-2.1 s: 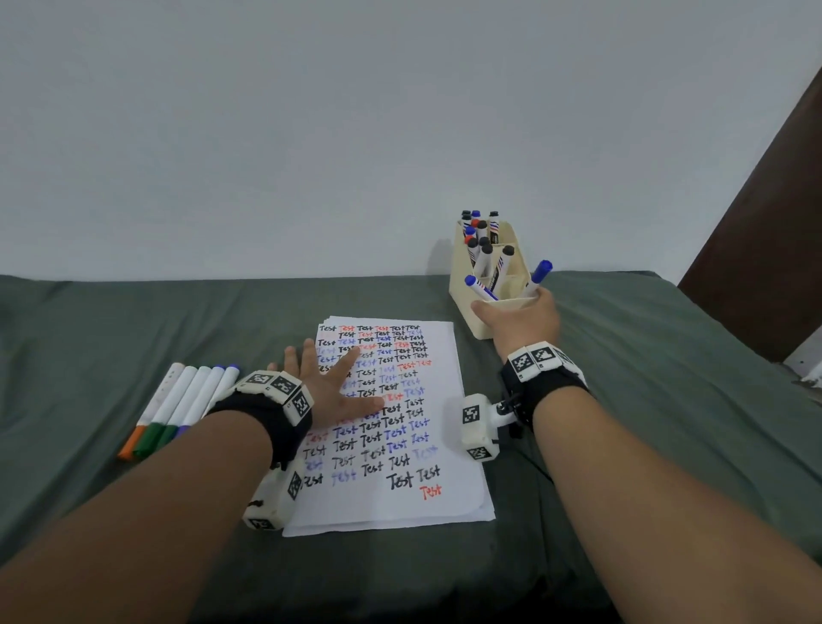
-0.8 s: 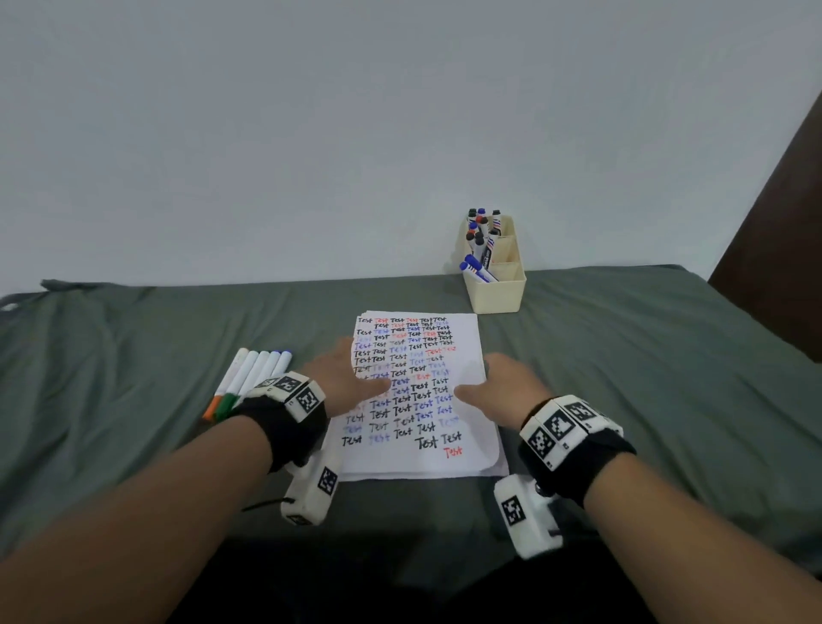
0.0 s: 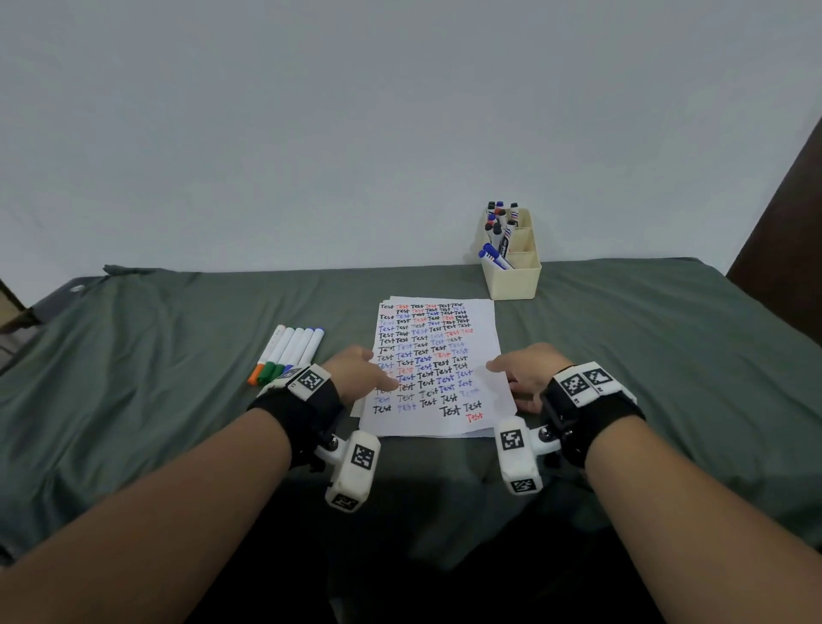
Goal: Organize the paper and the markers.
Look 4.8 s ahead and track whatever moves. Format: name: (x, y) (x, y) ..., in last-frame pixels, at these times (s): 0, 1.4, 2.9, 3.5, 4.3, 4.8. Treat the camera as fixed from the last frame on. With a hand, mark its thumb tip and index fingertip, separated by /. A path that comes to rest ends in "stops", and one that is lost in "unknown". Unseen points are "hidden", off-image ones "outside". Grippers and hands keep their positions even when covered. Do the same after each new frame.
stack of paper with "Test" writing: (437, 363) (440, 367) (438, 340) (436, 285) (433, 359) (432, 364)
left hand: (394, 385)/(370, 360) (391, 390)/(379, 390) (382, 373)/(382, 332) (377, 348)/(367, 331) (380, 379)/(384, 349) (379, 385)/(393, 364)
right hand: (485, 372)/(497, 376) (500, 385)/(508, 386) (497, 379)/(494, 369) (491, 349)/(494, 337) (489, 378)/(478, 357) (484, 385)/(475, 370)

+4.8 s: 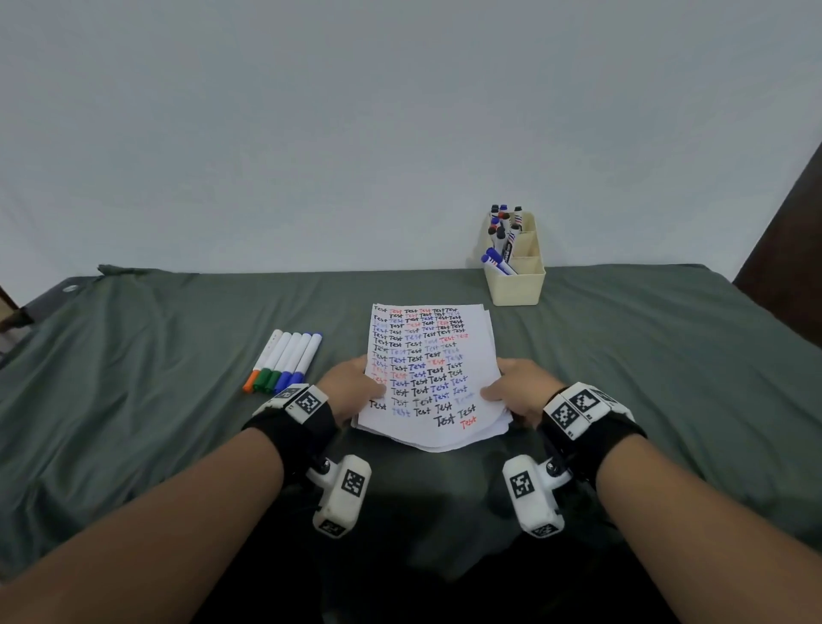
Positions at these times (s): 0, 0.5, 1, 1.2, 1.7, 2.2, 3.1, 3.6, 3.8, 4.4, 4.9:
stack of paper with "Test" writing: (433, 373) (435, 334) (440, 310) stops
bunch of five white markers: (283, 362) (283, 362) (283, 362) (283, 362) (283, 362) (300, 355) (317, 335) (483, 315) (508, 306) (522, 340) (513, 333)
left hand: (378, 394)/(393, 371) (388, 343)/(391, 319) (400, 325)/(403, 307) (401, 327)/(402, 312) (400, 324)/(393, 319) (310, 366)/(284, 347) (309, 361)/(310, 325) (486, 332)/(476, 319) (516, 321)/(504, 304) (447, 353)/(441, 321) (329, 357)/(352, 316)
right hand: (487, 395)/(477, 379) (480, 346)/(476, 330) (487, 316)/(491, 316) (489, 304)/(494, 310) (476, 327)/(492, 320) (433, 388)/(443, 341) (441, 368)/(451, 326) (545, 373)/(572, 342) (544, 375)/(571, 343) (550, 354)/(568, 347) (492, 337)/(514, 319)

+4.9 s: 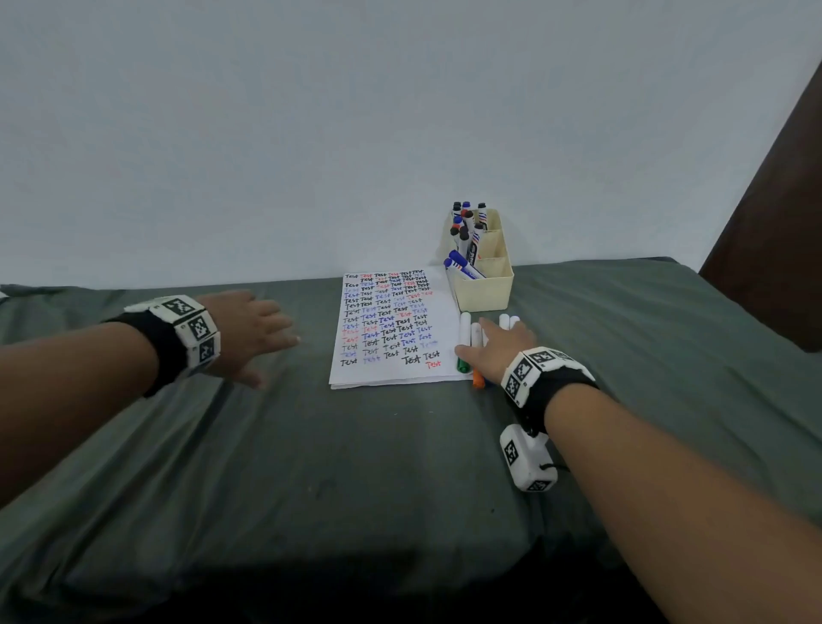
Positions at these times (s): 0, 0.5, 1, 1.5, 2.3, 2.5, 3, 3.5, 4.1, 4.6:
bunch of five white markers: (483, 342) (486, 338) (489, 332) (486, 327) (488, 322) (479, 322) (486, 318) stops
left hand: (273, 387)/(301, 334) (373, 402)/(363, 351) (376, 403)/(364, 354) (376, 404)/(364, 354) (377, 404)/(365, 354) (377, 404)/(365, 354) (376, 404)/(364, 354) (375, 405)/(364, 354) (360, 377)/(355, 347) (355, 380)/(353, 344)
right hand: (459, 350)/(483, 327) (468, 360)/(467, 327) (481, 355)/(484, 321) (471, 342)/(484, 311) (479, 333)/(476, 312) (474, 331)/(473, 325) (477, 334)/(467, 319) (480, 331)/(478, 326) (443, 374)/(438, 365) (440, 378)/(432, 364)

